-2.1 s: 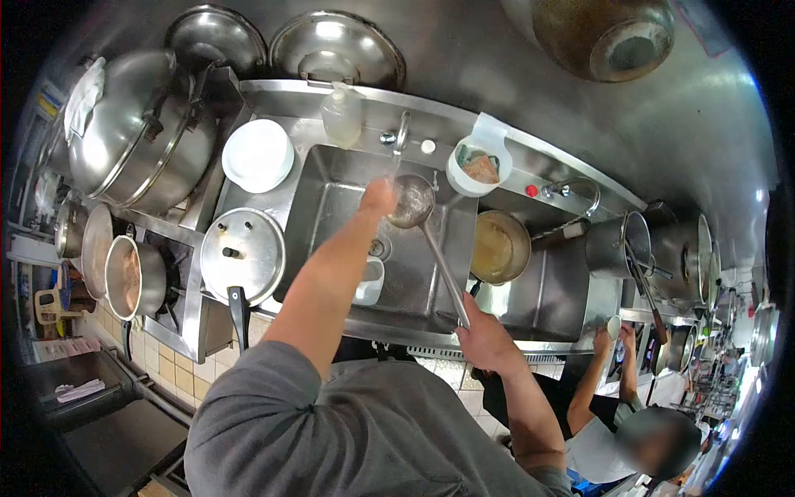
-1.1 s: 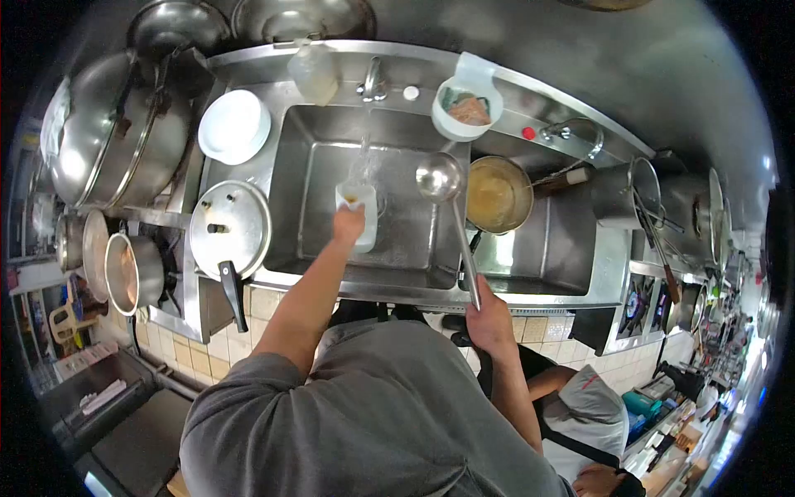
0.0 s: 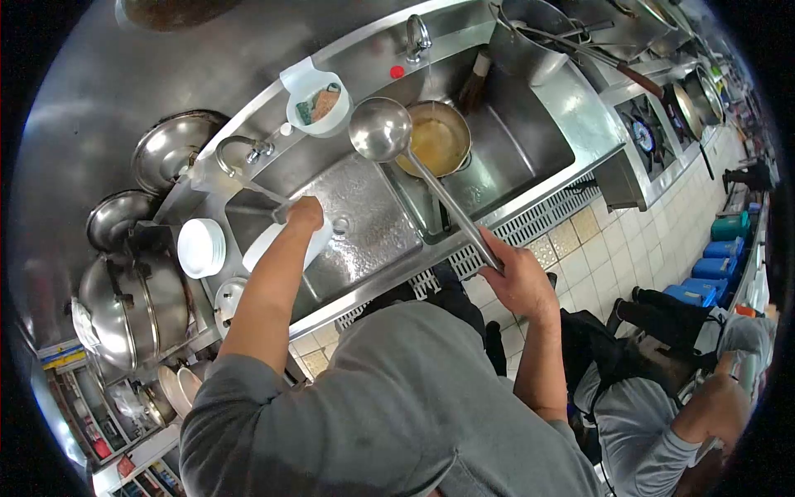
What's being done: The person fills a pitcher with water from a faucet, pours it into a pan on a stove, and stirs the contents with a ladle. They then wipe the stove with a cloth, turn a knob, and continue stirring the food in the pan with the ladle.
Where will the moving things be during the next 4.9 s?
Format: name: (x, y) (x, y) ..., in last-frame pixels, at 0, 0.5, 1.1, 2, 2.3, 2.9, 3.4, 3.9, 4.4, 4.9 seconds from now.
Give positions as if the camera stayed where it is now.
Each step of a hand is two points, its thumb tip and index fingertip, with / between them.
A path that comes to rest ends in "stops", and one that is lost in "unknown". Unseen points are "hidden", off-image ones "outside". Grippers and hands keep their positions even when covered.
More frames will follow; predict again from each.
long steel ladle: (424, 173) (424, 176) (369, 180) (379, 183) (398, 185) (439, 188) (514, 234) (404, 324) (400, 343) (324, 406)
white plastic pitcher: (286, 240) (263, 251) (260, 244) (267, 237) (274, 232) (285, 227) (295, 230) (225, 372) outside (199, 479)
left hand: (315, 213)/(312, 207) (302, 224)/(291, 214) (288, 212)/(283, 219) (287, 213)/(278, 220) (289, 209)/(279, 216) (276, 204)/(267, 215) (256, 197)/(258, 197) (210, 309)/(210, 294) (196, 496)/(197, 490) (179, 452)/(185, 456)
right hand: (489, 270)/(485, 231) (493, 266)/(490, 227) (459, 266)/(450, 225) (456, 262)/(453, 228) (473, 271)/(470, 236) (511, 278)/(506, 244) (545, 316)/(544, 282) (452, 405)/(452, 382) (453, 408)/(458, 384) (370, 449)/(376, 433)

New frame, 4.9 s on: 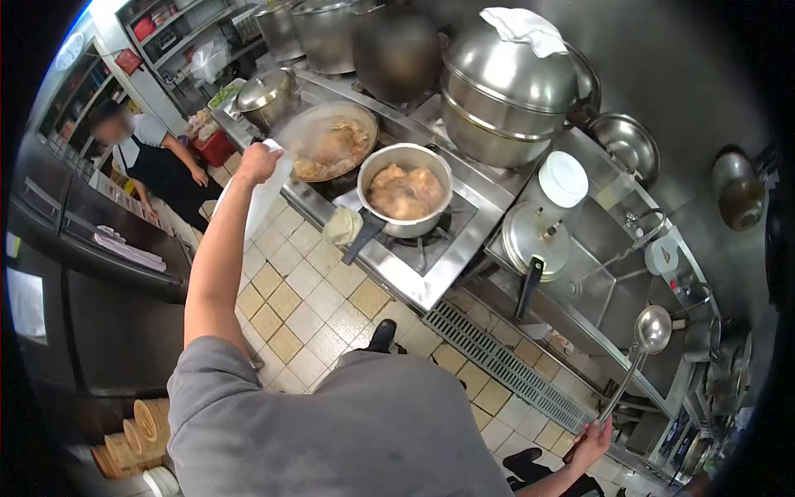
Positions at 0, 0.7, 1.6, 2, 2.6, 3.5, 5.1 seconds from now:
long steel ladle: (632, 367) (611, 365) (647, 365) (662, 371) (674, 372) (672, 335) (484, 64)
white plastic pitcher: (258, 193) (241, 155) (477, 186) (635, 282) (592, 274) (596, 268) (596, 268)
left hand: (280, 146)/(270, 158) (283, 134)/(283, 137) (489, 130)/(474, 140) (639, 260)/(634, 261) (592, 270)/(591, 259) (494, 257)/(481, 244) (222, 299)/(224, 298)
right hand: (597, 420)/(610, 412) (563, 424)/(578, 417) (611, 424)/(624, 413) (626, 427)/(637, 418) (647, 415)/(654, 412) (643, 375)/(648, 369) (434, 115)/(439, 121)

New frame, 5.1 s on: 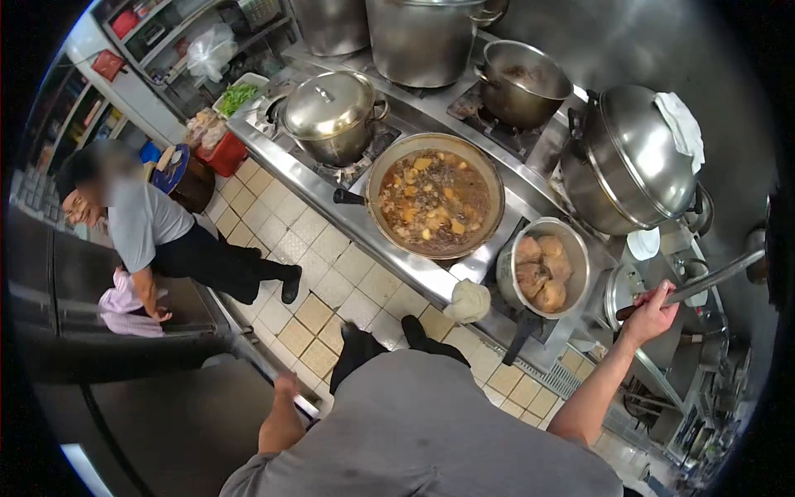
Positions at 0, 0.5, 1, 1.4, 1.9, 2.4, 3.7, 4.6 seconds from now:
long steel ladle: (720, 275) (518, 233) (424, 294) (419, 341) (411, 425) (421, 409) (414, 390) (403, 378)
left hand: (302, 377)/(302, 374) (285, 241)/(287, 238) (301, 221)/(312, 220) (303, 227)/(303, 232) (272, 263)/(271, 269) (295, 270)/(297, 264) (388, 259)/(389, 259) (372, 260)/(372, 263)
right hand: (665, 283)/(662, 284) (457, 357)/(470, 363) (393, 406)/(404, 410) (402, 423)/(409, 428) (383, 454)/(386, 462) (390, 435)/(389, 443) (394, 411)/(386, 422) (377, 406)/(373, 414)

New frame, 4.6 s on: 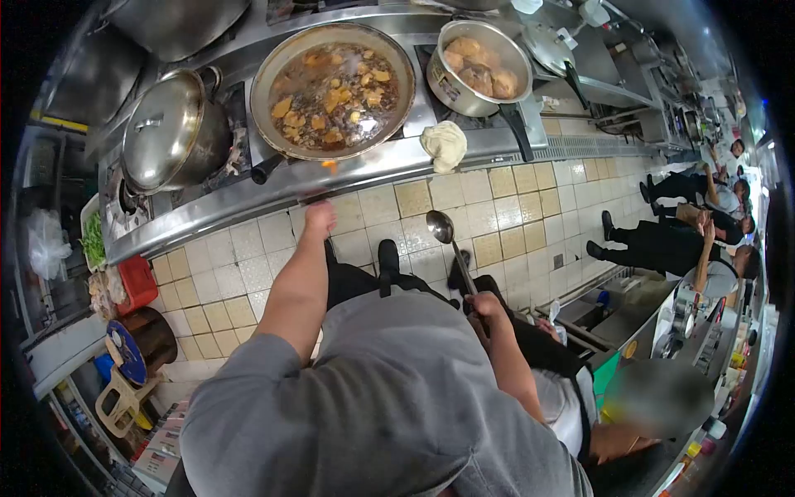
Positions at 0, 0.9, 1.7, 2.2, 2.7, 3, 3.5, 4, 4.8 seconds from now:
long steel ladle: (457, 253) (473, 289) (492, 269) (497, 262) (528, 280) (538, 285) (530, 275) (523, 285) (467, 312)
pale yellowish cloth: (443, 145) (242, 223) (374, 185) (416, 180) (480, 136) (543, 142) (522, 129) stops
left hand: (330, 198)/(332, 201) (260, 220)/(254, 217) (376, 184)/(378, 180) (414, 179)/(409, 173) (503, 153)/(491, 133) (550, 156)/(553, 138) (511, 212)/(520, 193) (284, 346)/(280, 347) (240, 248)/(238, 247)
right hand: (466, 294)/(472, 303) (465, 327)/(467, 334) (481, 312)/(483, 317) (486, 308)/(487, 312) (512, 322)/(511, 326) (523, 326)/(521, 333) (521, 310)/(521, 318) (526, 295)/(527, 314) (477, 330)/(461, 345)

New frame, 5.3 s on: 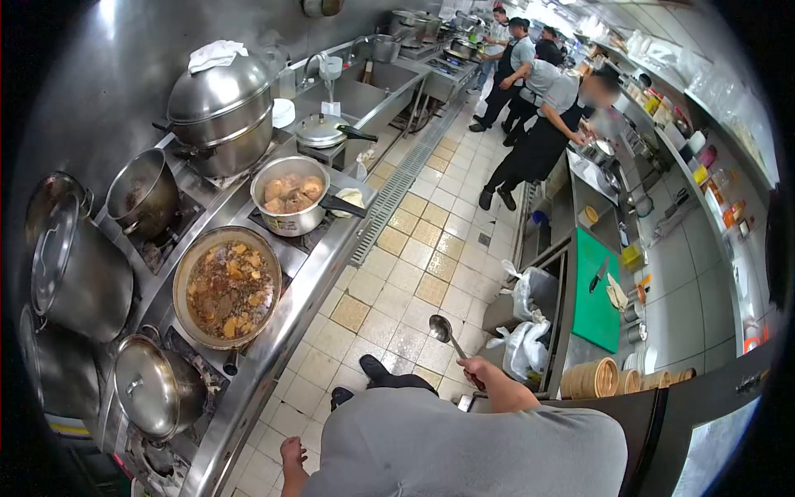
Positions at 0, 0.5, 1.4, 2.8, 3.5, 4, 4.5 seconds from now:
long steel ladle: (455, 345) (434, 332) (428, 305) (430, 336) (412, 324) (431, 335) (423, 326)
left hand: (297, 434)/(297, 435) (258, 435)/(258, 436) (254, 435)/(259, 431) (235, 358)/(223, 359) (277, 406)/(259, 407) (300, 453)/(289, 459) (304, 430)/(298, 426)
right hand: (458, 355)/(468, 369) (445, 346)/(456, 356) (461, 344)/(468, 341) (456, 363)/(466, 360) (443, 351)/(456, 353) (453, 359)/(468, 361) (444, 351)/(460, 355)

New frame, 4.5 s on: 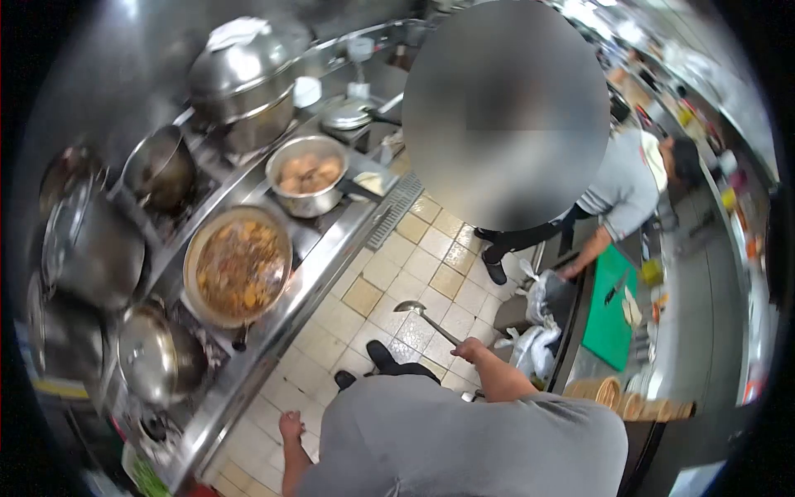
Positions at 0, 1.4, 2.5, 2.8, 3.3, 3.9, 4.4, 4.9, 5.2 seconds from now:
long steel ladle: (431, 321) (428, 321) (460, 344) (455, 333) (464, 333) (463, 336) (465, 329) (468, 334) (463, 336)
left hand: (299, 411)/(294, 406) (312, 403)/(311, 406) (359, 435)/(358, 438) (361, 426)/(359, 429) (351, 423)/(350, 426) (357, 437)/(353, 435) (359, 424)/(357, 425) (360, 425)/(357, 427) (354, 430)/(351, 430)
right hand: (449, 348)/(464, 354) (442, 343)/(456, 354) (473, 348)/(479, 350) stops

